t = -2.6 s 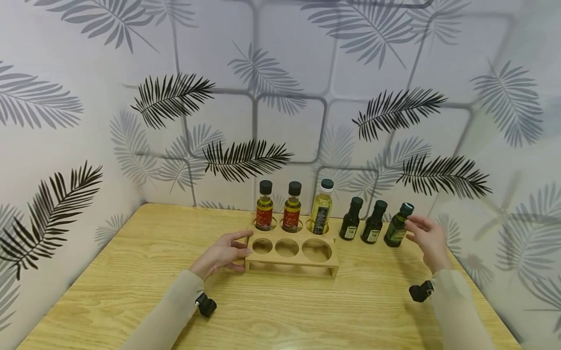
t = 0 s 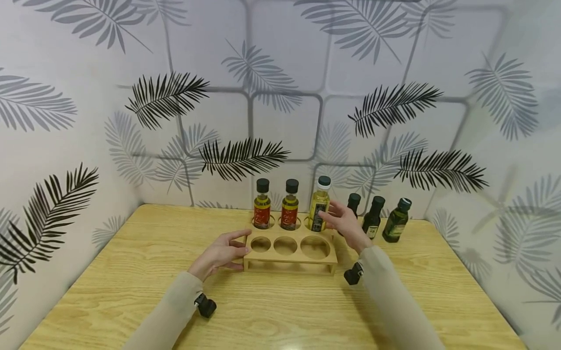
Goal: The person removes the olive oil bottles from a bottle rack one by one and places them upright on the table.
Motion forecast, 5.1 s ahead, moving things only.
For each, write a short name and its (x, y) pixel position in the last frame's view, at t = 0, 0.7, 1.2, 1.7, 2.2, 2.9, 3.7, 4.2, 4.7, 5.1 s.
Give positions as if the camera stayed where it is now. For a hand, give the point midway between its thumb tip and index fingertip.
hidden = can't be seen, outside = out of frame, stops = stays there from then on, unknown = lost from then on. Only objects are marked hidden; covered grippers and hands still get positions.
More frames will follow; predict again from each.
tall yellow oil bottle with dark label: (319, 205) (319, 206) (320, 206) (323, 202) (335, 193) (346, 199) (355, 206) (355, 213) (356, 222) (358, 225)
right hand: (323, 203) (322, 202) (323, 202) (326, 196) (334, 190) (347, 192) (355, 199) (354, 204) (354, 213) (357, 216)

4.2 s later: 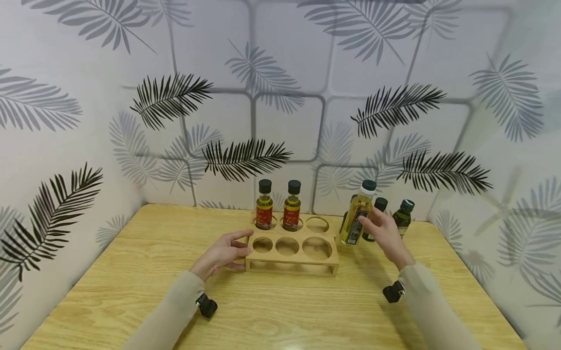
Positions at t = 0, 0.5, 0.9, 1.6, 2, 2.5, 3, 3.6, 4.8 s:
tall yellow oil bottle with dark label: (358, 214) (359, 223) stops
right hand: (357, 206) (357, 214) (359, 218) (360, 217) (359, 218) (359, 218) (361, 218) (368, 218) (330, 230)

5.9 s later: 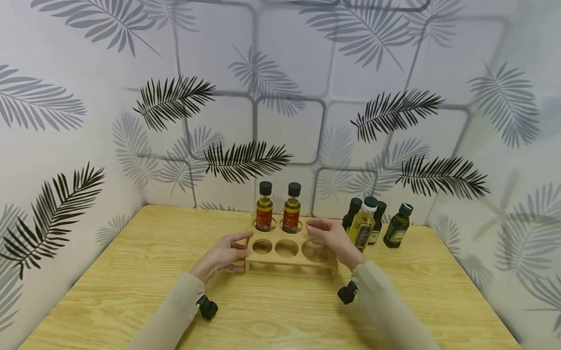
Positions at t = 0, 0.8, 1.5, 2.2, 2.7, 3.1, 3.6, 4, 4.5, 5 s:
oil bottle with red label: (292, 209) (292, 209) (291, 209) (294, 209) (299, 204) (307, 201) (323, 211) (331, 217) (338, 222) (352, 224)
right hand: (307, 221) (297, 208) (289, 204) (292, 202) (297, 195) (305, 192) (318, 202) (327, 205) (337, 210) (350, 212)

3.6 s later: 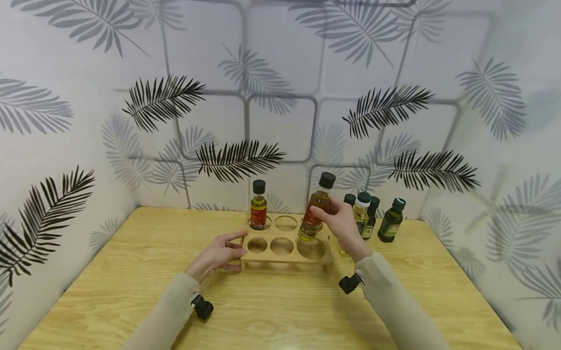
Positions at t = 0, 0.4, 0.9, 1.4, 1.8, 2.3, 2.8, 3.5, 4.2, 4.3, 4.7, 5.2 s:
oil bottle with red label: (316, 208) (325, 213) (332, 219) (346, 220) (353, 224) (366, 227) (376, 228) (380, 232) stops
right hand: (312, 199) (321, 202) (331, 207) (343, 209) (348, 213) (365, 215) (374, 216) (376, 219) stops

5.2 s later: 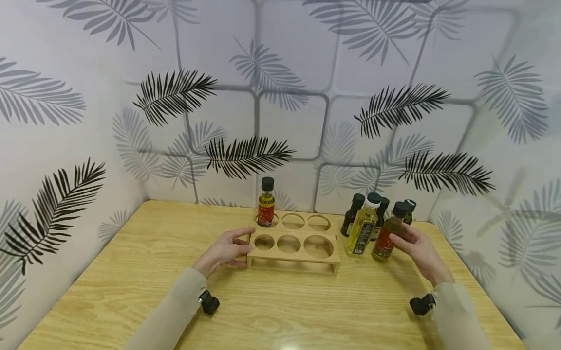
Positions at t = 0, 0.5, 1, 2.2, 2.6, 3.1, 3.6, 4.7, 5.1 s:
right hand: (388, 223) (394, 216) (388, 220) (320, 224) (312, 218) (301, 209) (293, 209) (273, 198) (267, 197)

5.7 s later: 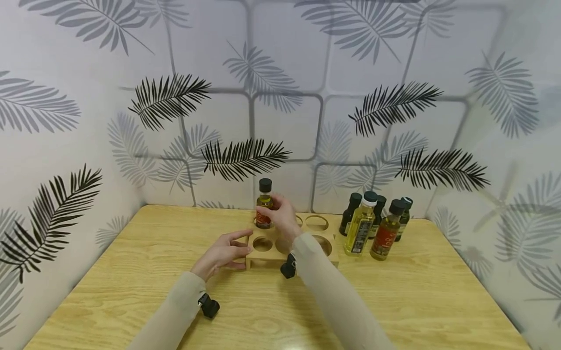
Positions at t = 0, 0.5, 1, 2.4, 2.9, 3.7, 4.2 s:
oil bottle with red label: (265, 204) (271, 202) (276, 198) (307, 213) (319, 219) (349, 224) (366, 227)
right hand: (263, 198) (270, 194) (277, 186) (306, 200) (319, 204) (350, 208) (365, 213)

